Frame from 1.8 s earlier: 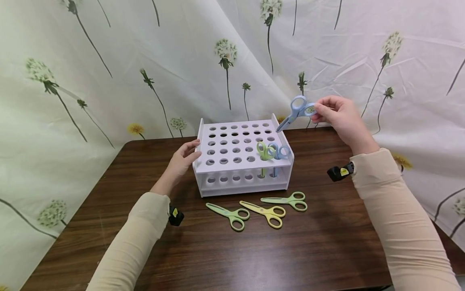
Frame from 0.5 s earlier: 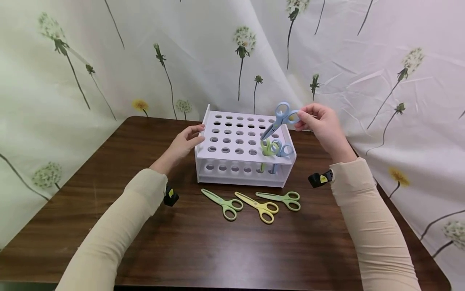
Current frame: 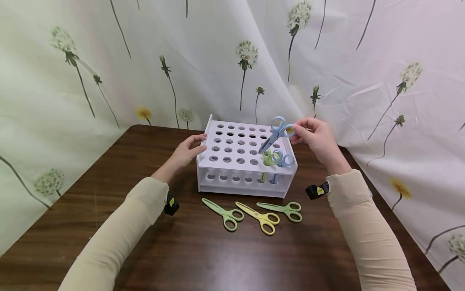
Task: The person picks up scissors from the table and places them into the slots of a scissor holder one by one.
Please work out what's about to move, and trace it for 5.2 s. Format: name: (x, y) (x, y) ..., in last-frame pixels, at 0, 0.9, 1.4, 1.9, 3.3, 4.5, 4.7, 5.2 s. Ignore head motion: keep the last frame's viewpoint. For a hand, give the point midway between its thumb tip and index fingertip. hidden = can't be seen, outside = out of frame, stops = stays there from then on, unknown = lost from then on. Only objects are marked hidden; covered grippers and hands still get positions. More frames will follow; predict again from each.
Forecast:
light blue scissors: (275, 135) (270, 142) (267, 145) (263, 148) (258, 156) (256, 159) stops
right hand: (283, 128) (276, 134) (272, 136) (267, 139) (259, 147) (256, 153) stops

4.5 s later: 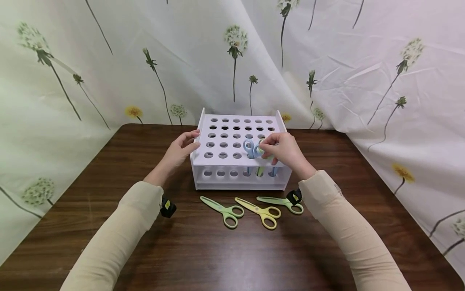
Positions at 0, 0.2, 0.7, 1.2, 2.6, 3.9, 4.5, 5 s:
right hand: (251, 147) (250, 148) (249, 150) (260, 149) (294, 179) (291, 192) stops

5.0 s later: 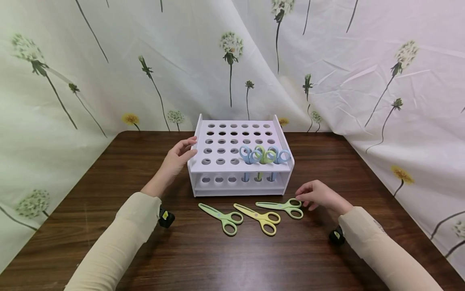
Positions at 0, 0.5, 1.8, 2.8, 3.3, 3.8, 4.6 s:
light green scissors: (283, 207) (284, 207) (288, 204) (285, 194) (280, 190) (277, 185) (274, 174)
right hand: (287, 197) (287, 201) (293, 196) (287, 184) (283, 180) (281, 176) (278, 165)

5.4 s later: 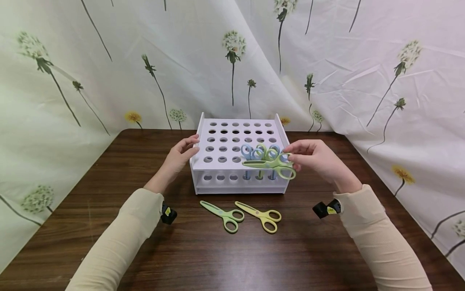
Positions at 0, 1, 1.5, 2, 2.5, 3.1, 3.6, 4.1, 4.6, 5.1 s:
light green scissors: (272, 165) (267, 157) (263, 154) (261, 152) (259, 152) (257, 151) (255, 150) (254, 150) stops
right hand: (277, 157) (270, 146) (265, 141) (261, 139) (258, 138) (252, 135) (251, 134) stops

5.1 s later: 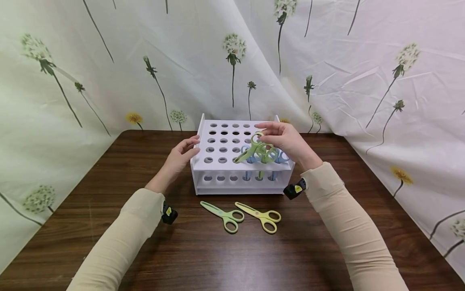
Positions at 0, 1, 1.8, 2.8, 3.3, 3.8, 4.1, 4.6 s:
light green scissors: (251, 150) (246, 150) (243, 151) (239, 154) (238, 155) stops
right hand: (248, 133) (246, 138) (243, 140) (236, 143) (233, 144) (232, 144) stops

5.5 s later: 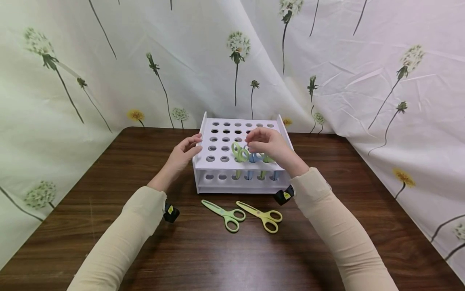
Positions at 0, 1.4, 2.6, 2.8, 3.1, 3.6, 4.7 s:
right hand: (238, 142) (260, 148) (271, 163) (272, 166) (273, 170) (274, 178) (272, 196)

